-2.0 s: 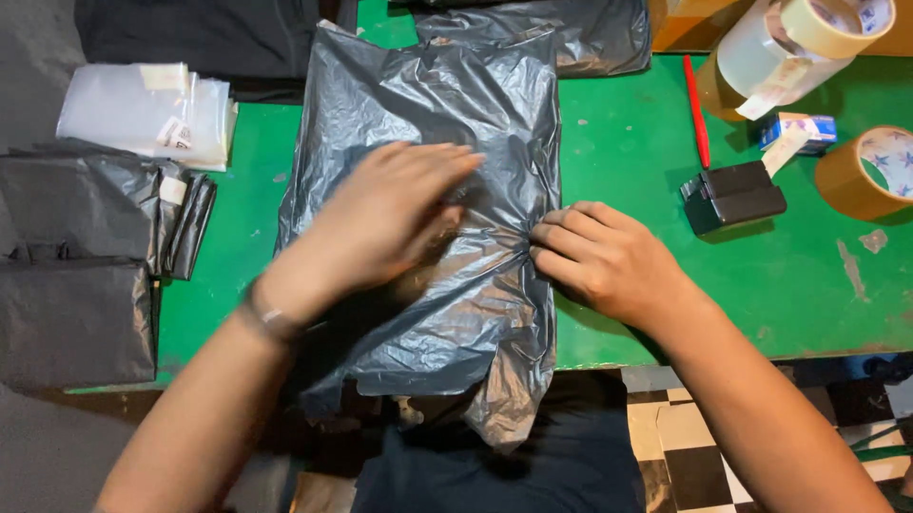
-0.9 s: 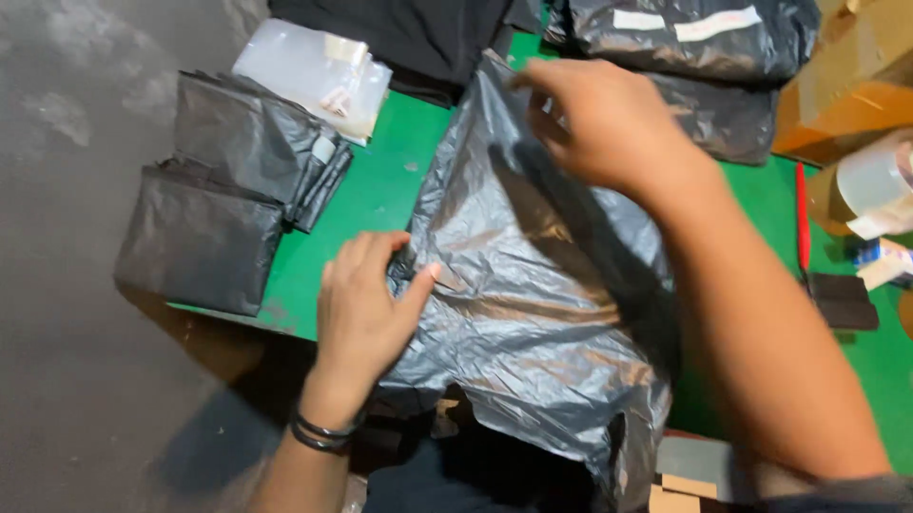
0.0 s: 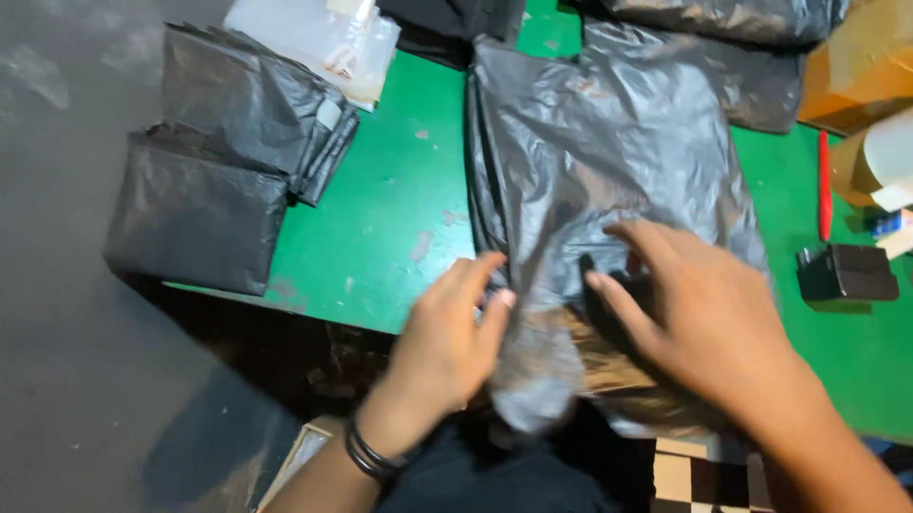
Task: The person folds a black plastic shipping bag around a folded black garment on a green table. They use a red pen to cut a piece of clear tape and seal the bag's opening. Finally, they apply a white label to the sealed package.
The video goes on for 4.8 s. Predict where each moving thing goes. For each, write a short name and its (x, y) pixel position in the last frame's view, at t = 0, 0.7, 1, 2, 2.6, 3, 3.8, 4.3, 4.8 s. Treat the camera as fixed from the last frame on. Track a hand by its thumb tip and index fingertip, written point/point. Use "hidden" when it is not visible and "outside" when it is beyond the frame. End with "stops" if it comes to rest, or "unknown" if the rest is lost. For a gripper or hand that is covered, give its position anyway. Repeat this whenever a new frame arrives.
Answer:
black plastic bag with handles: (606, 228) (667, 227) (676, 225) (679, 219) (670, 216) (682, 228) (692, 233) (696, 231) (685, 225)
left hand: (508, 296)/(502, 257) (481, 158)/(513, 116) (489, 156)/(508, 141) (479, 145)/(485, 131) (476, 154)/(481, 143) (524, 186)/(548, 179) (585, 239)/(640, 194) (563, 178)/(587, 135) (477, 188)/(521, 157)
right hand: (596, 285)/(613, 235) (613, 369)/(662, 393) (574, 299)/(624, 308) (574, 260)/(591, 275) (552, 272)/(572, 261) (567, 276)/(579, 267) (567, 270)/(579, 268) (565, 269)/(578, 263) (567, 272)/(586, 273)

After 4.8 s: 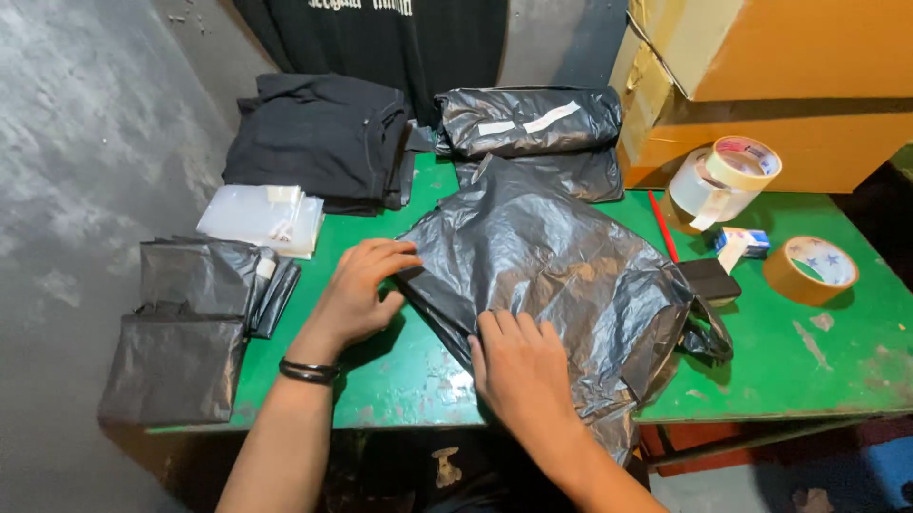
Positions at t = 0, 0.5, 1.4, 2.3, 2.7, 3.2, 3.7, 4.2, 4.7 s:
black plastic bag with handles: (549, 282) (551, 283) (544, 285) (538, 294) (543, 289) (554, 300) (556, 299) (549, 291) (542, 283)
left hand: (394, 296)/(420, 265) (411, 279)/(409, 271) (372, 266)/(378, 250) (463, 363)/(454, 317) (526, 423)/(544, 368) (543, 434)/(574, 385) (552, 417)/(566, 373) (493, 336)/(493, 282) (504, 390)/(523, 329)
right hand: (473, 341)/(487, 337) (482, 337)/(484, 338) (529, 392)/(524, 395) (567, 475)/(538, 427) (607, 501)/(565, 436) (656, 466)/(620, 435) (617, 440)/(586, 409) (615, 447)/(551, 406) (574, 452)/(557, 406)

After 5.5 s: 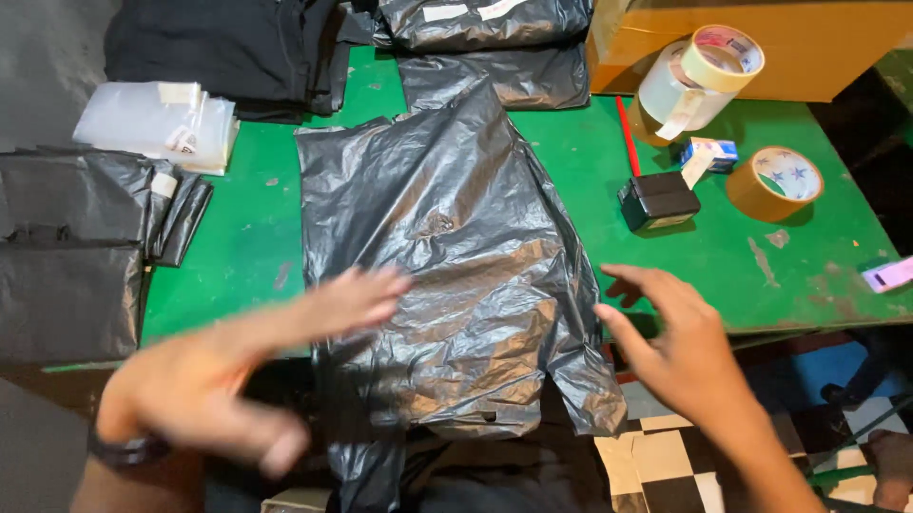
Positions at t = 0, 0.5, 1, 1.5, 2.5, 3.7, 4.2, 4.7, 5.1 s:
left hand: (290, 461)/(388, 317) (520, 188)/(521, 188) (524, 180)/(519, 179) (524, 159)/(517, 165) (522, 191)/(535, 163) (386, 209)/(371, 155) (387, 216)/(368, 154) (441, 187)/(438, 136) (442, 193)/(437, 137)
right hand: (601, 315)/(605, 272) (563, 262)/(558, 262) (575, 309)/(587, 336) (548, 202)/(535, 156) (634, 305)/(611, 271) (515, 219)/(503, 177) (515, 221)/(503, 180) (463, 205)/(454, 144) (464, 206)/(460, 153)

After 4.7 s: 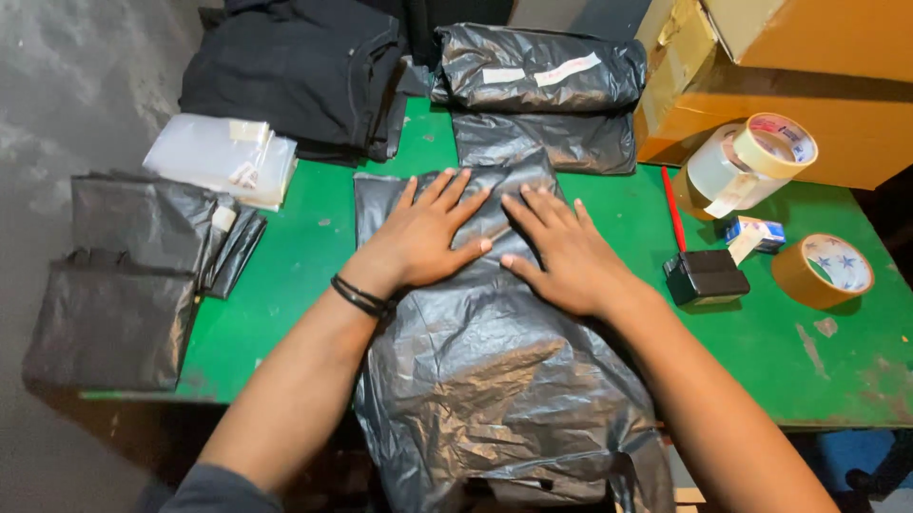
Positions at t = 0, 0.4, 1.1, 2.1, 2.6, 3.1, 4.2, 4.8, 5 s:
black plastic bag with handles: (485, 321) (484, 315) (483, 312) (477, 307) (485, 307) (490, 307) (482, 303) (472, 305) (469, 310)
left hand: (488, 246)/(488, 195) (489, 252)/(487, 196) (497, 266)/(499, 211) (492, 265)/(496, 211) (522, 364)/(534, 293) (535, 382)/(548, 304) (538, 216)/(541, 172) (413, 268)/(396, 216) (437, 253)/(424, 197)
right hand: (508, 266)/(504, 205) (508, 266)/(508, 214) (496, 415)/(480, 362) (498, 391)/(495, 329) (624, 372)/(603, 324) (599, 356)/(587, 302) (530, 319)/(559, 250) (527, 324)/(551, 267) (502, 323)/(525, 255)

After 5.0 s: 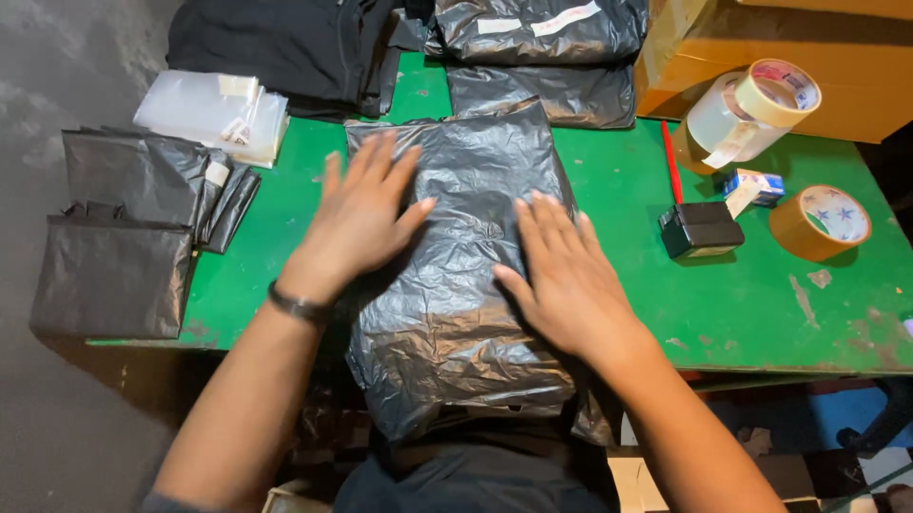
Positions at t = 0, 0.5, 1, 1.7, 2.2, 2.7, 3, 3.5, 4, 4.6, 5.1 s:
black plastic bag with handles: (464, 264) (469, 256) (470, 261) (469, 270) (467, 267) (460, 227) (464, 224) stops
left hand: (431, 208)/(418, 152) (450, 196)/(458, 150) (333, 372)/(370, 292) (355, 370)/(394, 343) (369, 388)/(387, 346) (333, 311)/(345, 311) (352, 264)/(348, 268) (355, 245)/(319, 223) (449, 290)/(455, 255) (447, 297)/(452, 248) (485, 248)/(490, 190)
right hand: (495, 275)/(519, 208) (479, 368)/(477, 294) (645, 373)/(613, 320) (618, 385)/(588, 332) (616, 367)/(574, 342) (587, 281)/(594, 300) (576, 270)/(589, 294) (573, 268)/(576, 275) (587, 278)/(603, 250) (522, 274)/(525, 229) (517, 270)/(527, 220)

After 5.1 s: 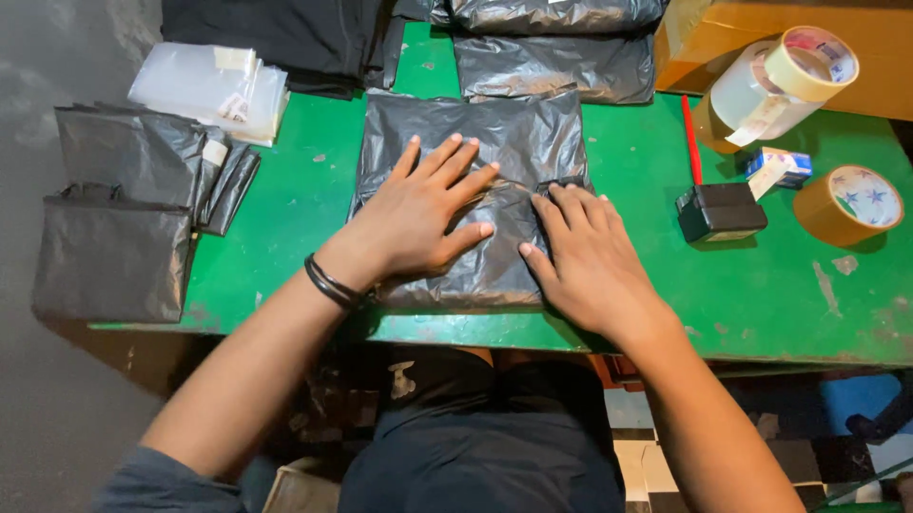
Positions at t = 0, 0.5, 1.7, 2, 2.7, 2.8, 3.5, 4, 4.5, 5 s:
black plastic bag with handles: (471, 200) (468, 199) (465, 203) (463, 204) (467, 197) (472, 194) (474, 193) (478, 183) (482, 193) (487, 190)
left hand: (492, 230)/(497, 168) (487, 146)/(474, 103) (482, 126)/(484, 72) (499, 278)/(508, 214) (491, 273)/(499, 201) (483, 268)/(490, 186) (420, 301)/(420, 249) (399, 250)/(396, 242) (374, 275)/(379, 233) (367, 244)/(370, 224)
right hand: (525, 252)/(535, 200) (501, 147)/(519, 105) (499, 146)/(518, 107) (499, 152)/(517, 111) (564, 281)/(561, 210) (561, 286)/(555, 210) (559, 300)/(562, 228) (575, 280)/(557, 215) (580, 233)/(584, 239) (587, 222)/(588, 225)

